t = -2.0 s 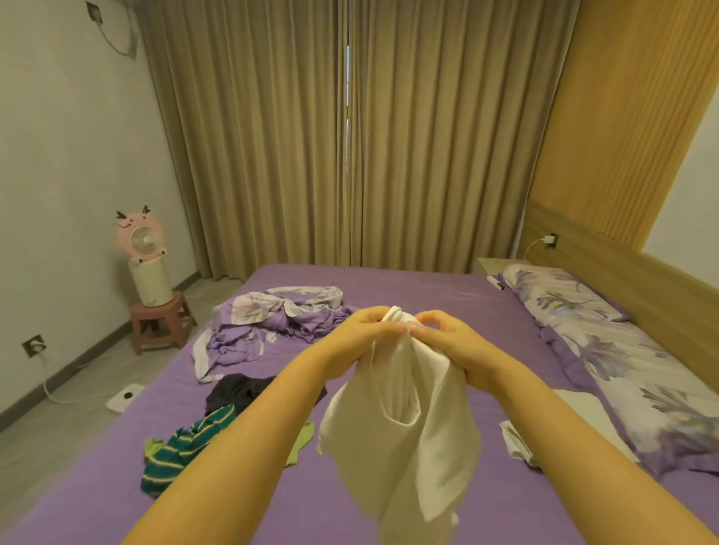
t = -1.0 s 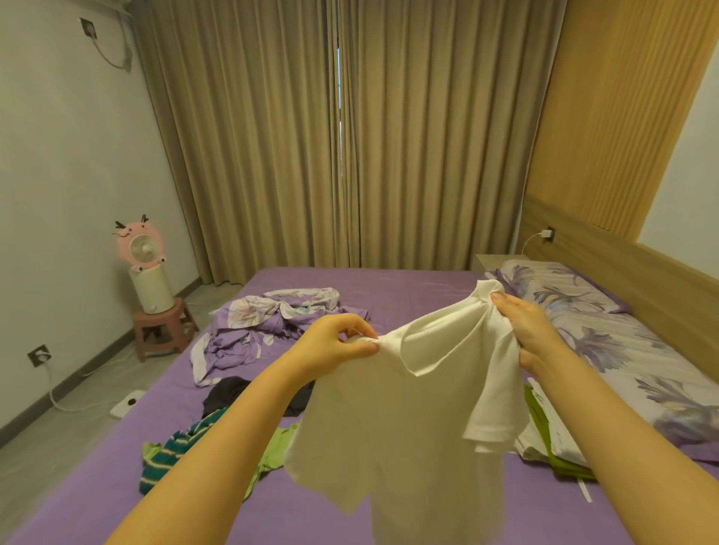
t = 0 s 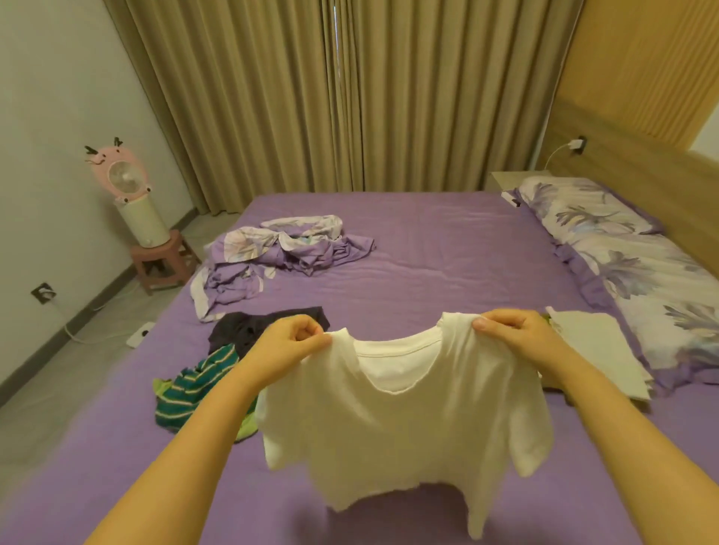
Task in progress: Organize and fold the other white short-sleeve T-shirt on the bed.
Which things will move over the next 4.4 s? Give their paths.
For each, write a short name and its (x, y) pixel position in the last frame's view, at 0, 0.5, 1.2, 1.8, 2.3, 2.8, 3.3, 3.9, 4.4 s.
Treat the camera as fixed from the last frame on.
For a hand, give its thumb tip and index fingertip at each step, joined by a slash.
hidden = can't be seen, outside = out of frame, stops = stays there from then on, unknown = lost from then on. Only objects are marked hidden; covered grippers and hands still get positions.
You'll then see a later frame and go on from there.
white short-sleeve T-shirt: (404, 427) (388, 428) (402, 392) (410, 391) (407, 392) (415, 393) (407, 397) (405, 391) (400, 408)
left hand: (331, 334)/(323, 342) (345, 371)/(343, 375) (361, 331)/(362, 333) (430, 335)/(433, 335) (463, 359)/(468, 357) (470, 374)/(475, 362) (476, 377)/(474, 361) (475, 382)/(469, 365) (465, 390)/(462, 375)
right hand: (473, 321)/(470, 328) (438, 369)/(437, 373) (440, 332)/(441, 335) (448, 346)/(453, 347) (472, 362)/(478, 366) (491, 371)/(496, 371) (496, 369)/(495, 373) (492, 373)/(496, 376) (484, 398)/(486, 395)

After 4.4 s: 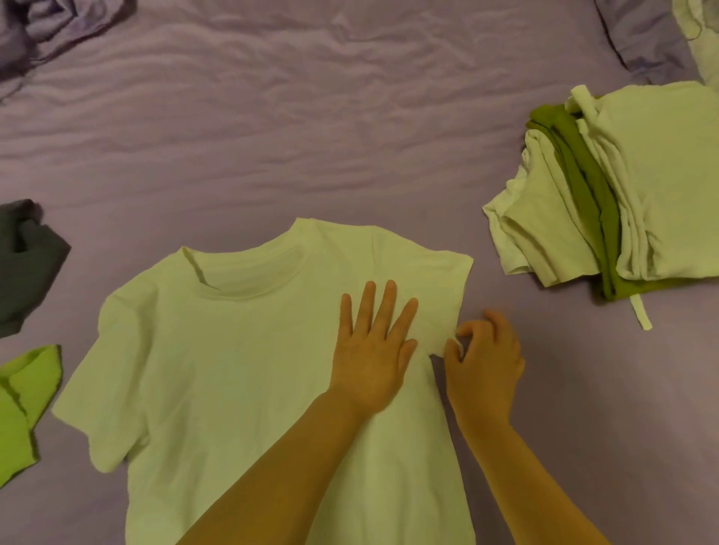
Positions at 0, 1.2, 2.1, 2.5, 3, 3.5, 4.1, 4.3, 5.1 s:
white short-sleeve T-shirt: (286, 416) (362, 368) (362, 361) (361, 363) (373, 368) (343, 348) (334, 349) (334, 344) (315, 342)
left hand: (414, 339)/(405, 296) (102, 390)/(92, 382) (77, 346)/(74, 330) (192, 382)/(175, 338) (187, 389)/(155, 343) outside outside outside outside
right hand: (453, 340)/(456, 334) (134, 295)/(116, 276) (161, 281)/(167, 248) (140, 245)/(143, 239) (217, 431)/(237, 391) outside outside outside outside

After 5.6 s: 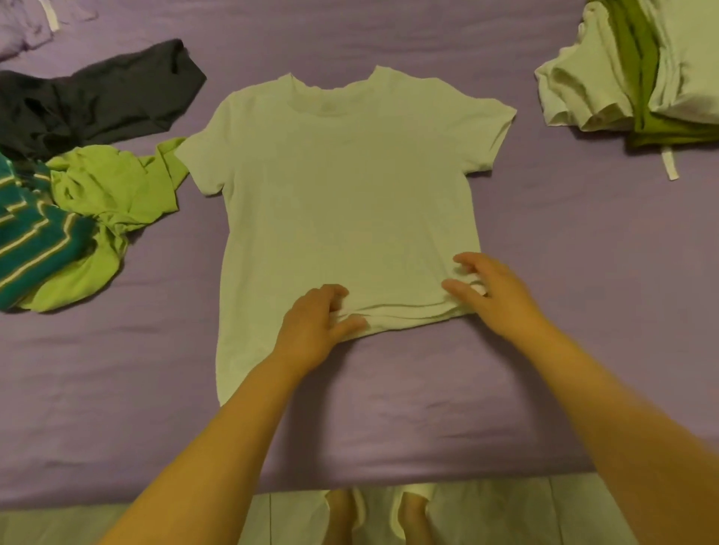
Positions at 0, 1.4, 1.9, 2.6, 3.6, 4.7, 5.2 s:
white short-sleeve T-shirt: (348, 219) (351, 265) (351, 265) (334, 223) (341, 182) (315, 155) (337, 169)
left hand: (362, 316)/(347, 292) (389, 257)/(392, 212) (419, 195)/(429, 126) (436, 144)/(422, 83) (264, 163)/(256, 158) (199, 135)/(191, 141) (239, 139)/(248, 133)
right hand: (444, 284)/(451, 259) (421, 236)/(424, 194) (423, 174)/(439, 147) (471, 130)/(505, 84) (278, 146)/(301, 148) (230, 165)/(246, 119) (298, 169)/(317, 163)

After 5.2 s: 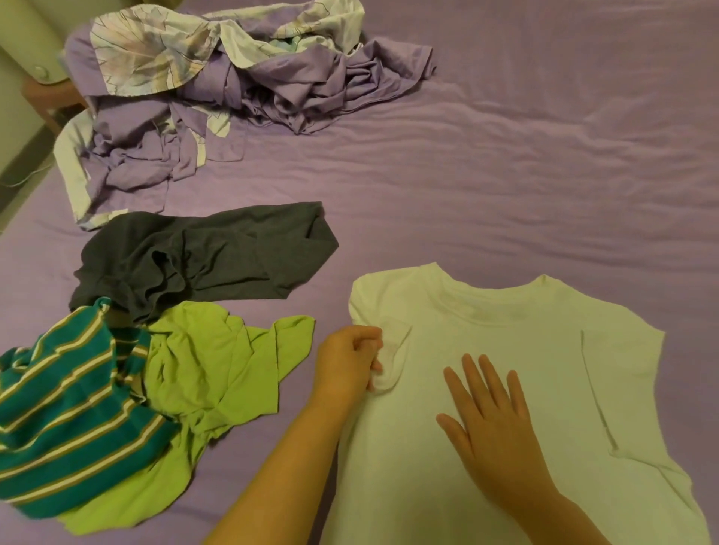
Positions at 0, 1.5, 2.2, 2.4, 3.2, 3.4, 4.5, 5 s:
white short-sleeve T-shirt: (506, 433) (506, 499) (501, 463) (502, 442) (506, 523) (506, 523) (513, 442) (505, 388)
left hand: (370, 340)/(379, 330) (322, 398)/(318, 407) (360, 403)/(360, 389) (368, 380)/(363, 339) outside outside (431, 446)/(424, 438) (432, 283)/(430, 290)
right hand: (441, 404)/(453, 377) (416, 507)/(414, 466) (379, 325)/(380, 303) (381, 307)/(381, 296) outside outside (603, 483)/(584, 460) (580, 295)/(575, 293)

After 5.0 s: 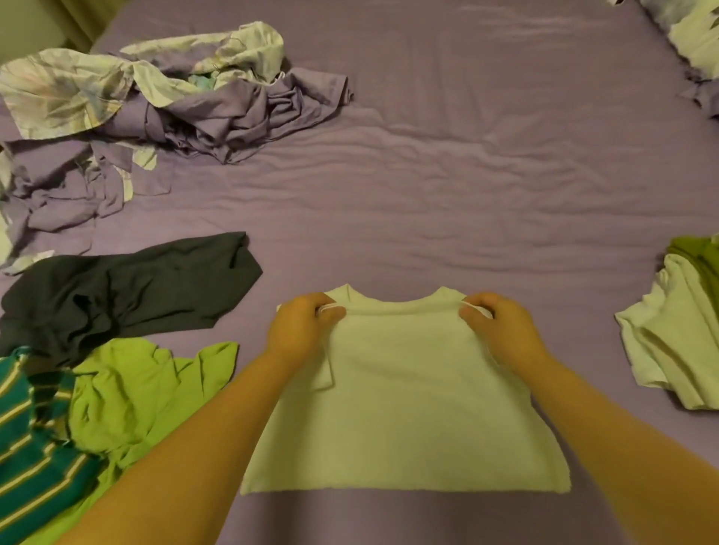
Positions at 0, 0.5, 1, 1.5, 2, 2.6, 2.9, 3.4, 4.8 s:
white short-sleeve T-shirt: (402, 393) (411, 387) (399, 384) (399, 384) (405, 388) (444, 393) (469, 383) (476, 385) outside
left hand: (338, 305)/(337, 312) (331, 295)/(339, 281) (359, 360)/(360, 322) (311, 337)/(276, 305) (257, 346)/(297, 350) (398, 409)/(407, 369) (469, 427)/(454, 381) (479, 405)/(473, 366) outside
right hand: (463, 305)/(459, 304) (505, 309)/(498, 290) (436, 349)/(448, 319) (472, 352)/(492, 343) (300, 354)/(315, 321) (397, 323)/(396, 285) (495, 353)/(536, 303) (504, 390)/(542, 343) outside

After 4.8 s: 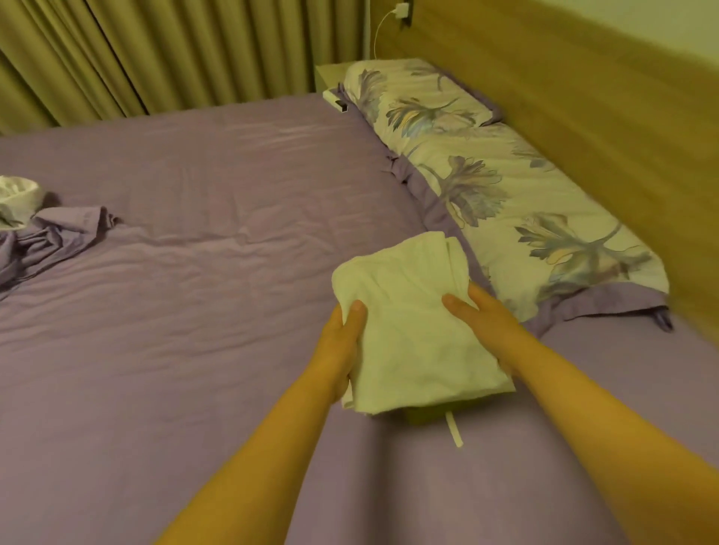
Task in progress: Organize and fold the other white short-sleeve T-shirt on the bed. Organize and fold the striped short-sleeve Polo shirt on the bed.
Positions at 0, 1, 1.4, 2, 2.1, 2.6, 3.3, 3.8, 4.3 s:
white short-sleeve T-shirt: (413, 326) (397, 312) stops
left hand: (361, 297)/(359, 288) (353, 427)/(341, 408) outside/(132, 538) outside outside outside unknown
right hand: (442, 290)/(439, 276) (400, 394)/(395, 369) (190, 521)/(193, 479) outside outside outside unknown

